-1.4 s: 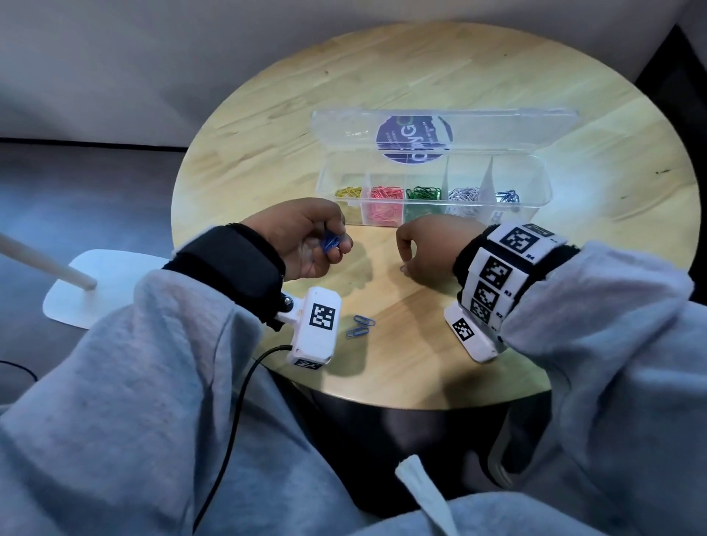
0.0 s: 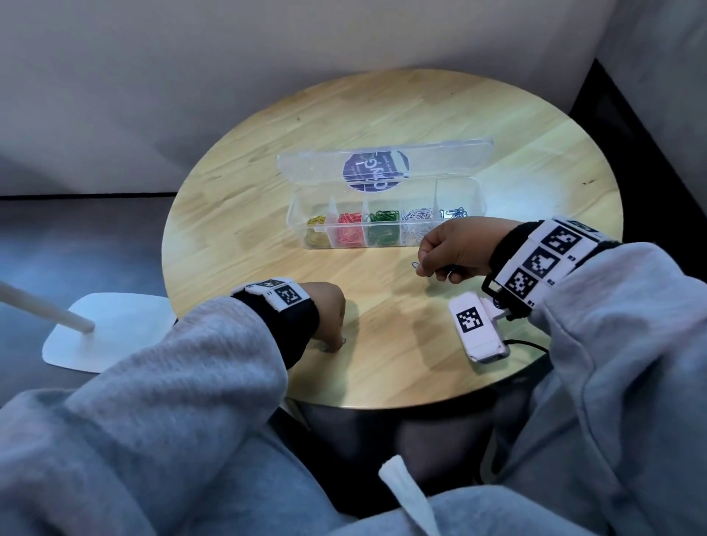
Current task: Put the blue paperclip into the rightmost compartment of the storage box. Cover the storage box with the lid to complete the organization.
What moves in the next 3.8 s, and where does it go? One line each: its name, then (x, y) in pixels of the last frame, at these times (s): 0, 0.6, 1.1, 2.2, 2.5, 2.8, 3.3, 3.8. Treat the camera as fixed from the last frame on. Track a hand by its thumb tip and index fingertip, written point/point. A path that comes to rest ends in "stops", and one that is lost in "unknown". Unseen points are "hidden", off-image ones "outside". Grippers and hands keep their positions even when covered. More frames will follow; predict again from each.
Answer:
bunch of blue paperclips: hidden (353, 250) (422, 201) hidden hidden hidden hidden hidden
bunch of blue paperclips: (446, 270) (465, 236) (482, 190) hidden hidden hidden hidden hidden
pair of blue paperclips: (337, 344) (378, 251) (445, 187) hidden hidden hidden hidden hidden
clear plastic storage box lid: (386, 162) (386, 162) (386, 162) (390, 163) (381, 194) stops
left hand: (330, 348)/(331, 340) (377, 244)/(376, 245) (445, 188)/(442, 187) (348, 147)/(340, 128) (327, 222)/(320, 194) (306, 222)/(323, 207) (314, 230)/(314, 216) (321, 229)/(316, 216)
right hand: (417, 278)/(428, 271) (452, 230)/(442, 231) (478, 186)/(479, 176) (452, 194)/(449, 137) (442, 229)/(439, 186) (444, 227)/(438, 198) (446, 222)/(440, 195) (443, 223)/(444, 196)

